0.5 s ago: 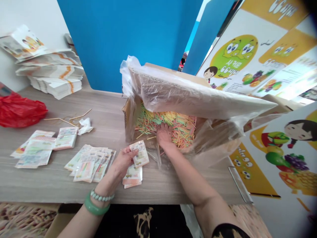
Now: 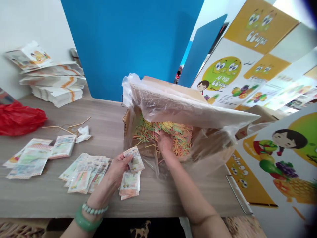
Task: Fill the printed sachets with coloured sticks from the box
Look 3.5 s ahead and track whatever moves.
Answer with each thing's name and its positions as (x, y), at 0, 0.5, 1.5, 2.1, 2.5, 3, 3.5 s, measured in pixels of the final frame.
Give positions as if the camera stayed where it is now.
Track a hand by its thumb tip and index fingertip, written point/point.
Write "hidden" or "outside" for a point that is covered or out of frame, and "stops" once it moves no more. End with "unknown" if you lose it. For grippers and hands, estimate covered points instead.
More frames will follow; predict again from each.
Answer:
printed sachet: (134, 159) (150, 150) (138, 156) (141, 155) (142, 156) (141, 145) (130, 168)
bunch of coloured sticks: (158, 135) (156, 136) (149, 138) (146, 144) hidden hidden hidden
left hand: (136, 156)/(136, 156) (149, 144)/(151, 144) (138, 152)/(136, 158) (142, 154)/(139, 158) (143, 151)/(144, 155) (142, 137)/(145, 137) (131, 162)/(135, 163)
right hand: (158, 136)/(156, 134) (138, 145)/(137, 144) (149, 134)/(149, 135) (144, 140)/(144, 143) (140, 144)/(138, 146) (159, 135)/(160, 127) (130, 167)/(129, 170)

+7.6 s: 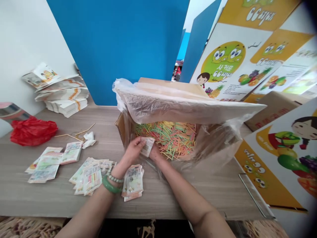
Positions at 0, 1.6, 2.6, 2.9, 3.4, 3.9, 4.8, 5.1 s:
printed sachet: (147, 146) hidden (142, 160) (140, 163) (137, 161) (135, 158) (96, 175) (95, 176)
printed sachet: hidden hidden hidden hidden hidden hidden (131, 180) (132, 164)
right hand: (143, 142)/(141, 142) (140, 148)/(139, 148) (149, 135)/(149, 139) (142, 143)/(141, 148) (134, 150)/(130, 152) (136, 160)/(139, 164) (141, 171)/(140, 174) (148, 155)/(145, 152)

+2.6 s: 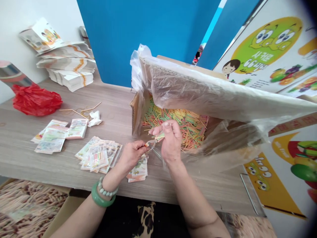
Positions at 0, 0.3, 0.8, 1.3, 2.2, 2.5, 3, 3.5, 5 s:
printed sachet: (149, 147) (147, 149) (144, 147) (142, 145) (102, 155) stops
printed sachet: hidden hidden hidden hidden (137, 165) (141, 149) (141, 157) (141, 154) (133, 155)
bunch of coloured sticks: (158, 138) (151, 140) hidden hidden hidden hidden hidden hidden hidden
left hand: (150, 148)/(145, 153) (151, 147)/(145, 152) (150, 142)/(148, 149) (143, 144)/(146, 144) (129, 153)/(129, 150) (144, 146)/(139, 148) (148, 151)/(145, 147) (141, 152)/(140, 143) (136, 149)/(134, 145)
right hand: (165, 123)/(163, 127) (157, 130)/(154, 135) (146, 136)/(141, 138) (145, 146)/(148, 151) (147, 157)/(145, 160) (155, 144)/(152, 140) (162, 127)/(161, 125) (161, 125)/(160, 125) (151, 131)/(150, 129)

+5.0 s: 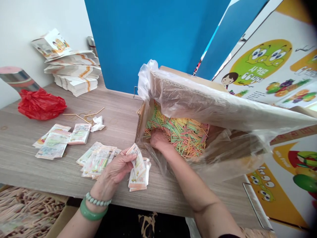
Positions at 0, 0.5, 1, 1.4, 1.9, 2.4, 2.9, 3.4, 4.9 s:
printed sachet: (137, 162) (137, 162) (158, 140) (159, 134) (151, 149) (154, 151) (152, 154) (150, 156) (105, 160)
bunch of coloured sticks: hidden (165, 127) (165, 131) (165, 134) (160, 136) (166, 139) (167, 137) (156, 143) hidden
left hand: (140, 156)/(138, 152) (140, 156)/(138, 151) (159, 137)/(158, 140) (163, 132)/(162, 133) (158, 148)/(156, 142) (157, 148)/(155, 148) (158, 151)/(155, 152) (157, 153)/(153, 153) (107, 151)/(104, 145)
right hand: (153, 137)/(152, 135) (165, 130)/(162, 127) unknown

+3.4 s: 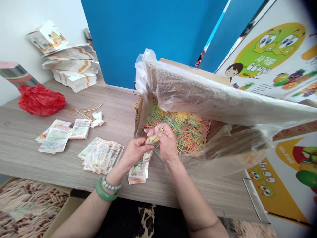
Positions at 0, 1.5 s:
printed sachet: (149, 150) (106, 154)
left hand: (155, 147)/(151, 148) (107, 146)/(104, 140)
right hand: (157, 127)/(156, 130) (143, 165)/(145, 165)

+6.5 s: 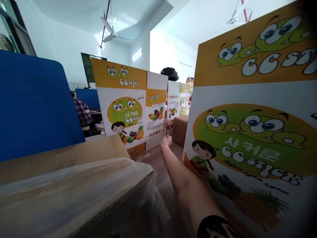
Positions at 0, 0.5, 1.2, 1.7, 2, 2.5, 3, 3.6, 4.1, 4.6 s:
plastic-lined cardboard box of sticks: (79, 192) (93, 198) (101, 198) (75, 227) (84, 209) (93, 207) stops
right hand: (162, 132)/(165, 131) (167, 226)/(166, 221) outside outside outside outside outside outside outside outside

